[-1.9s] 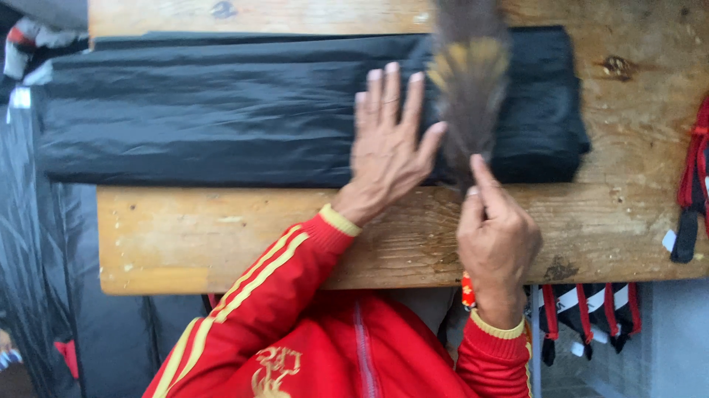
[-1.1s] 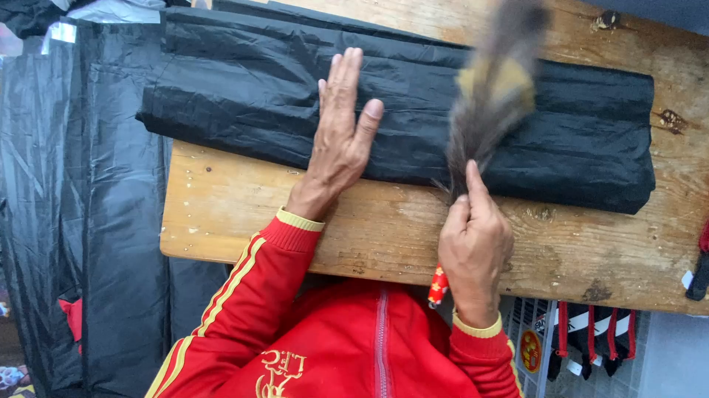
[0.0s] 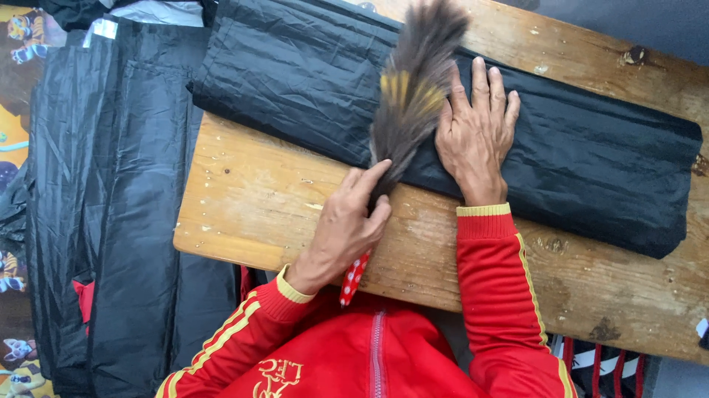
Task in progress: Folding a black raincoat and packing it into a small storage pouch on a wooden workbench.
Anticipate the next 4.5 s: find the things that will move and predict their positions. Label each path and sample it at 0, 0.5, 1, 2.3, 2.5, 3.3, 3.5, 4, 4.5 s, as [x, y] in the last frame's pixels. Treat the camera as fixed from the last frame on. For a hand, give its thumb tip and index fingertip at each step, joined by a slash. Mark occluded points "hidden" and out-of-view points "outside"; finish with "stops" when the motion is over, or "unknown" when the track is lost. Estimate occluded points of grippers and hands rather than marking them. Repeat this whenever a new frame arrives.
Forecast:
black raincoat: [443, 124] [443, 124] [474, 126] [476, 101] stops
feather duster with red handle: [397, 138] [276, 124] [362, 171] [409, 169] [294, 129] [407, 190] [395, 181] [278, 124] [358, 142]
left hand: [380, 200]/[384, 160] [284, 178]/[278, 141] [338, 209]/[345, 179] [385, 198]/[376, 203] [285, 161]/[283, 181] [372, 228]/[416, 253] [364, 236]/[388, 251] [297, 173]/[296, 174] [341, 198]/[340, 201]
right hand: [445, 103]/[453, 67] [446, 99]/[454, 63] [461, 98]/[479, 62] [475, 101]/[503, 72] [476, 92]/[504, 58] [460, 93]/[475, 60] [441, 94]/[477, 52] [447, 81]/[474, 45] [449, 83]/[476, 49]

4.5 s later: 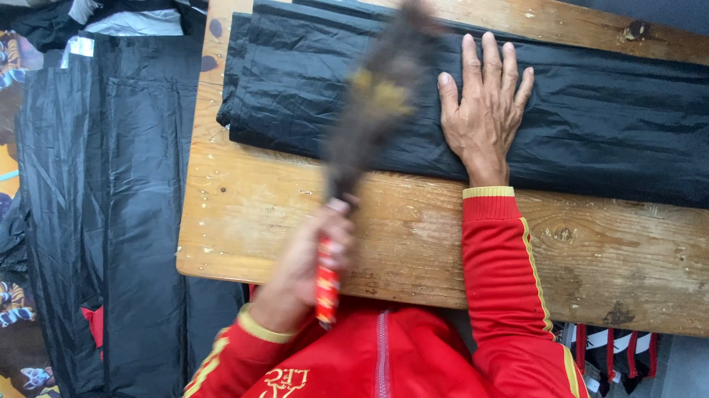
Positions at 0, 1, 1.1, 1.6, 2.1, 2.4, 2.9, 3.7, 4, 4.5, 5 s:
black raincoat: [479, 106] [464, 105] [449, 108] stops
feather duster with red handle: [354, 149] [301, 119] [355, 119] [443, 112] [453, 107] [433, 116] [513, 142] [641, 207] [671, 230] outside outside
left hand: [342, 208]/[342, 211] [318, 172]/[338, 162] [365, 172]/[383, 165] [437, 113]/[411, 140] [426, 34]/[435, 11] [419, 32]/[426, 27] [424, 29]/[428, 28] [429, 31]/[434, 24] [648, 218]/outside [705, 366]/outside [664, 284]/outside
right hand: [445, 78]/[471, 39] [427, 74]/[452, 36] [433, 70]/[447, 39] [441, 113]/[472, 62] [456, 116]/[482, 76] [444, 133]/[459, 86] [513, 162]/[547, 121] [657, 223]/[698, 197] outside outside outside

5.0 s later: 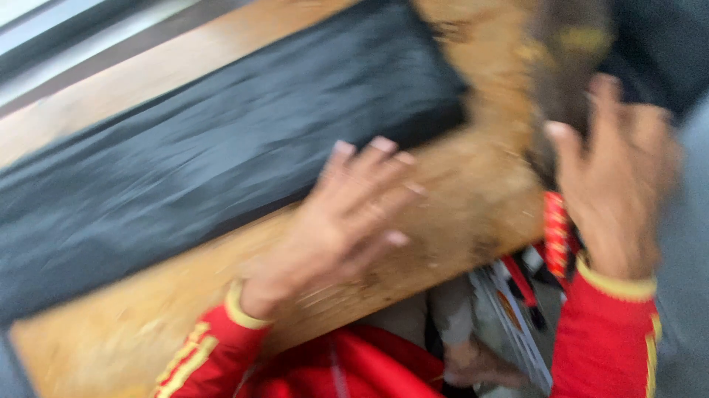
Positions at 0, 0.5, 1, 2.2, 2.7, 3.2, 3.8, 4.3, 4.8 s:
black raincoat: [188, 166] [201, 157] [199, 168] [82, 157] [192, 214] [193, 205] [198, 195] [191, 198] [189, 195]
left hand: [402, 237]/[415, 189] [149, 174]/[92, 112] [135, 178]/[101, 132] outside [105, 302]/[102, 288] [111, 285]/[94, 259] [211, 243]/[172, 197] [207, 231]/[189, 187] [210, 236]/[206, 193]
right hand: [546, 130]/[592, 80] [184, 151]/[170, 82] [189, 157]/[182, 92] [141, 149]/[129, 130] [247, 238]/[220, 230] [202, 227]/[225, 194] [203, 210]/[241, 190] [202, 218]/[207, 175] [217, 187]/[210, 162]

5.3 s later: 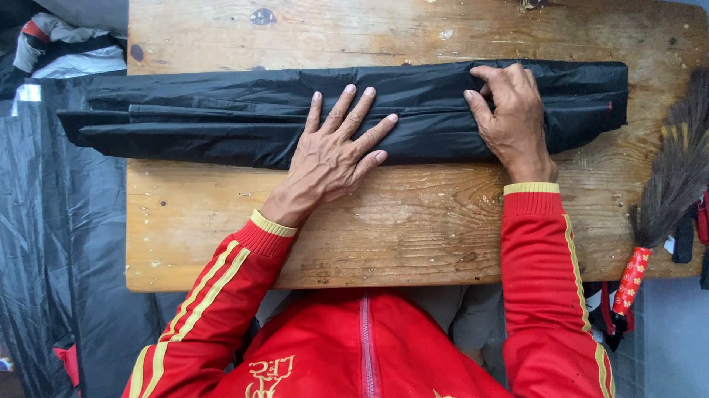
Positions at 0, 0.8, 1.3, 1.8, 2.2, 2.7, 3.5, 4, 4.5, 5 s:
black raincoat: [349, 115] [353, 136] [356, 139] [348, 128] [340, 129] [350, 130] [275, 124] [262, 129] [266, 126] [297, 125]
left hand: [385, 155]/[395, 116] [359, 170]/[368, 160] [359, 195]/[389, 162] [349, 191]/[379, 161] [393, 205]/[393, 123] [425, 213]/[431, 130] [394, 201]/[400, 193] [391, 220]/[398, 202] [381, 191]/[356, 163] [350, 144]/[329, 103]
right hand: [469, 92]/[474, 73] [508, 169]/[498, 173] [482, 171]/[494, 182] [477, 143]/[445, 144] [469, 145]/[451, 138] [497, 146]/[494, 137] [360, 179]/[335, 141] [294, 108]/[324, 55] [303, 108]/[328, 53] [347, 94]/[360, 46]

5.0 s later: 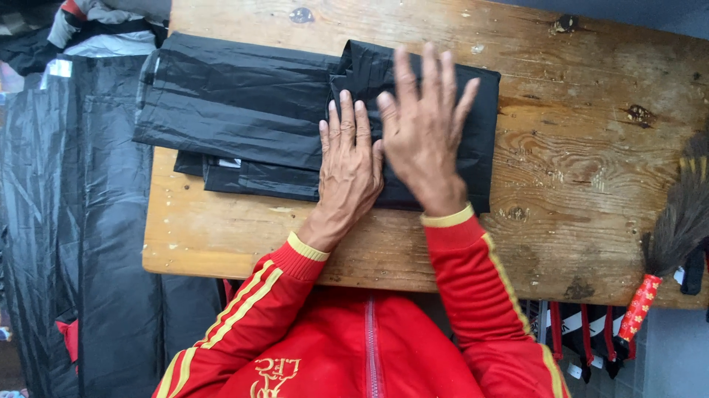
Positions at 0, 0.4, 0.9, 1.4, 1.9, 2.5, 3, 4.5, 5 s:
black raincoat: [327, 122] [336, 119] [373, 110] [377, 111] [383, 102] [442, 94] [435, 112] [417, 116] [418, 114]
left hand: [376, 145]/[361, 103] [365, 145]/[366, 105] [348, 188]/[318, 156] [299, 158]/[308, 150] [340, 121]/[314, 99] [423, 140]/[422, 128] [460, 206]/[430, 156] [411, 199]/[455, 179] [384, 73]/[352, 60]
right hand: [381, 96]/[399, 50] [368, 107]/[387, 64] [403, 102]/[425, 56] [405, 102]/[428, 56] [406, 103]/[428, 56] [432, 109]/[459, 83] [584, 88]/[549, 72] [449, 84]/[492, 66] [476, 68]/[522, 70]

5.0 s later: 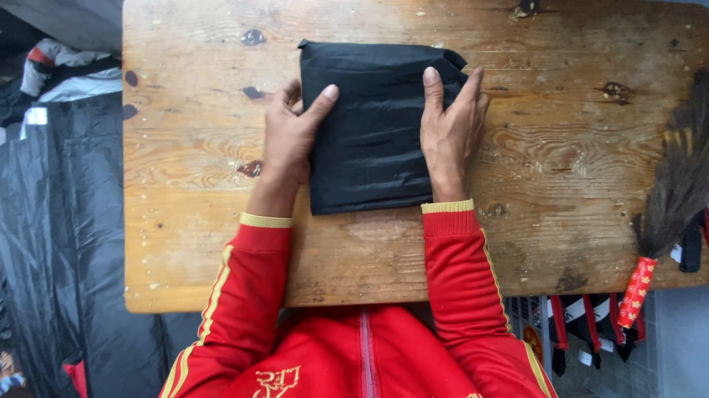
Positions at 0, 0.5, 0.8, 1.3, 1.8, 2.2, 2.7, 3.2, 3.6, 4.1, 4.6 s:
black raincoat: [379, 127] [365, 129] [376, 125] [371, 124] [373, 136] [378, 163] [370, 161] [370, 152] [369, 142] [370, 141] [369, 103]
left hand: [333, 94]/[305, 81] [323, 93]/[315, 73] [334, 139]/[324, 87] [326, 141]/[315, 85] [329, 129]/[317, 101] [323, 146]/[326, 136] [321, 134]/[320, 140] [306, 136]/[319, 83] [326, 127]/[294, 89] [324, 148]/[297, 71] [350, 139]/[305, 64]
right hand: [429, 74]/[480, 68] [392, 126]/[429, 77] [398, 120]/[426, 83] [401, 136]/[418, 81] [414, 139]/[422, 104] [442, 163]/[437, 110] [365, 224]/[349, 128] [372, 169]/[351, 137] [368, 170]/[346, 130] [343, 193]/[351, 119] [393, 100]/[434, 25]

